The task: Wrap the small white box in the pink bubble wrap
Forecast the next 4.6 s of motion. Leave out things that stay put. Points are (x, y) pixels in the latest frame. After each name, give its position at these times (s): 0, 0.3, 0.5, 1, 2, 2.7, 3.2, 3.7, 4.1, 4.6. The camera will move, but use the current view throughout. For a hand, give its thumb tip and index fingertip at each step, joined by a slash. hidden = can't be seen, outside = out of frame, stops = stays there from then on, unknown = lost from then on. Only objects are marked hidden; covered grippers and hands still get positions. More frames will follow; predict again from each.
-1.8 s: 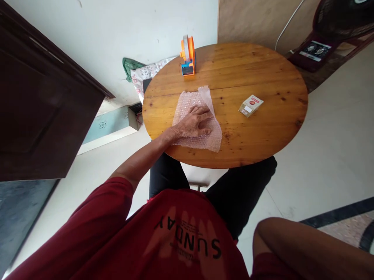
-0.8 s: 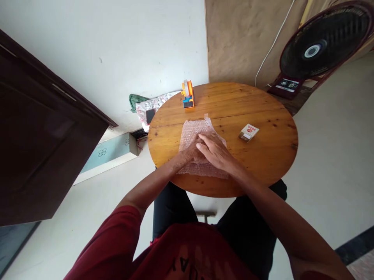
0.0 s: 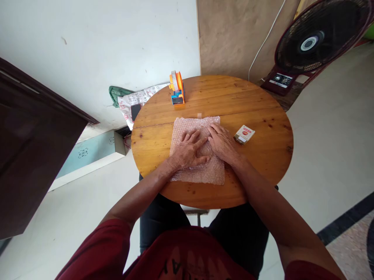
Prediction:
small white box with red logo: (244, 135) (244, 135) (244, 135) (244, 135) (206, 140) (199, 139) (196, 145) stops
left hand: (209, 160)/(206, 138) (211, 160)/(207, 138) (211, 160)/(207, 138) (211, 160)/(208, 141) (209, 158)/(206, 133) (195, 152)/(198, 130) (189, 142)/(196, 133) (189, 142)/(196, 133) (188, 142)/(196, 134) (191, 140)/(194, 134)
right hand: (209, 137)/(206, 128) (210, 135)/(208, 127) (214, 134)/(208, 126) (234, 138)/(238, 120) (203, 144)/(201, 133) (199, 147)/(192, 130) (201, 152)/(199, 142) (201, 153)/(197, 142) (200, 154)/(193, 137) (209, 126)/(208, 120)

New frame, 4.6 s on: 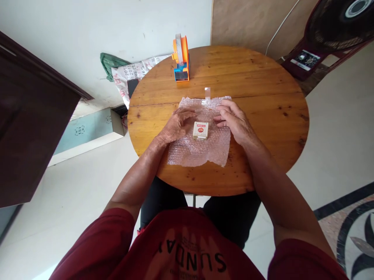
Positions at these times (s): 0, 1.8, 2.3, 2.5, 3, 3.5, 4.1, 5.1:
pink bubble wrap sheet: (200, 133) (200, 133) (200, 133) (200, 133) (200, 133) (200, 133) (200, 133) (202, 125)

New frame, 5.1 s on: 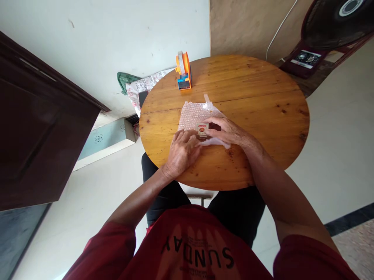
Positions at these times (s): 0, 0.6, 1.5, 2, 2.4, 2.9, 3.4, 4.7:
left hand: (199, 145)/(200, 144) (204, 127)/(202, 128) (204, 128)/(201, 129) (204, 127)/(203, 128) (197, 128)/(195, 123) (188, 135)/(182, 136) (197, 131)/(188, 135) (194, 132)/(189, 134)
right hand: (204, 131)/(201, 127) (213, 120)/(208, 119) (211, 124)/(213, 123) (206, 130)/(205, 130) (204, 131)/(202, 130) stops

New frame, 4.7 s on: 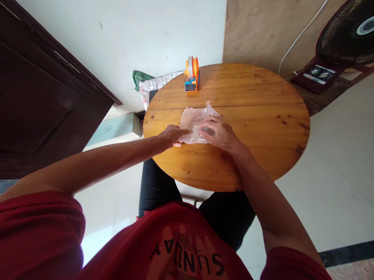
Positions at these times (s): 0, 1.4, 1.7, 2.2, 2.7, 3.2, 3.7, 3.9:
pink bubble wrap sheet: (198, 126) (210, 124) (210, 124) (210, 126) (210, 125) (205, 120) (201, 117) (202, 118)
left hand: (192, 132)/(187, 133) (202, 135)/(204, 134) (203, 135)/(206, 133) (203, 134)/(206, 135) (206, 135)/(207, 136) (206, 136)/(207, 132) (204, 135)/(202, 127) (206, 132)/(201, 131)
right hand: (201, 131)/(200, 130) (216, 128)/(212, 121) (215, 129)/(215, 122) (219, 133)/(223, 135) (218, 129)/(223, 130) (208, 127)/(209, 116) (204, 139)/(204, 114) (204, 139)/(203, 112)

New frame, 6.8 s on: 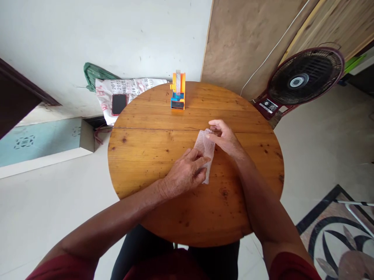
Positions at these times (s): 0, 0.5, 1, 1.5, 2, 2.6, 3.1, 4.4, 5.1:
pink bubble wrap sheet: (205, 155) (204, 155) (205, 155) (204, 153) (201, 154) (199, 161) (202, 167) (198, 174) (200, 169)
left hand: (202, 168)/(211, 161) (202, 168)/(211, 161) (203, 168)/(210, 162) (204, 168)/(209, 161) (203, 165)/(205, 159) (202, 163)/(186, 140) (200, 164)/(199, 154) (191, 182)/(205, 166) (192, 174)/(203, 161)
right hand: (206, 136)/(208, 126) (205, 139)/(210, 125) (206, 139)/(206, 126) (206, 137)/(206, 123) (205, 142)/(199, 129) (207, 156)/(196, 145) (206, 168)/(206, 148) (204, 180)/(201, 160) (206, 195)/(199, 178)

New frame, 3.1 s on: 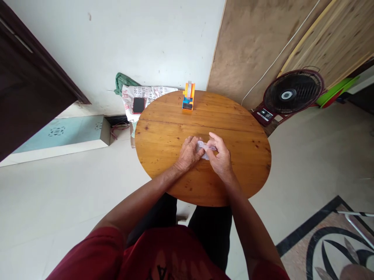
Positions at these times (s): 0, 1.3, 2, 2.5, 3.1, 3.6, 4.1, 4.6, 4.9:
left hand: (203, 149)/(202, 142) (196, 160)/(207, 148) (196, 158)/(206, 148) (208, 149)/(207, 146) (211, 141)/(210, 140) (212, 147)/(213, 139) (211, 145)/(215, 140) (210, 148)/(213, 143) (210, 149)/(212, 144)
right hand: (207, 148)/(208, 134) (206, 158)/(205, 141) (207, 170)/(203, 154) (206, 155)/(207, 132) (204, 142)/(210, 125) (207, 141)/(212, 126) (209, 141)/(213, 126) (216, 137)/(218, 125) (214, 141)/(213, 129)

